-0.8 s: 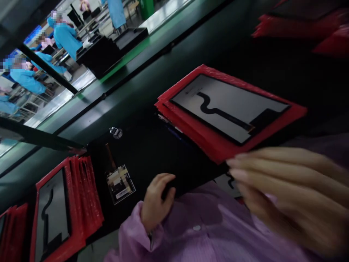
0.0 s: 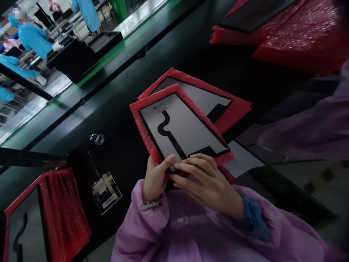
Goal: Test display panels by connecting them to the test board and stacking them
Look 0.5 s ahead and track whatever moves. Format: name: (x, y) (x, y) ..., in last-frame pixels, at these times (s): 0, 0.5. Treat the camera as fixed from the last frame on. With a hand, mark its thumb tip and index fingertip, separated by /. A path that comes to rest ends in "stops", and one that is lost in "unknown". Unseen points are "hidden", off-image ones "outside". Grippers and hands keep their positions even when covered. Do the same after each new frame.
display panel on red bubble sleeve: (182, 131) (138, 172)
left hand: (176, 155)/(168, 154) (137, 197)/(136, 193)
right hand: (179, 177)/(172, 177) (163, 176)/(158, 165)

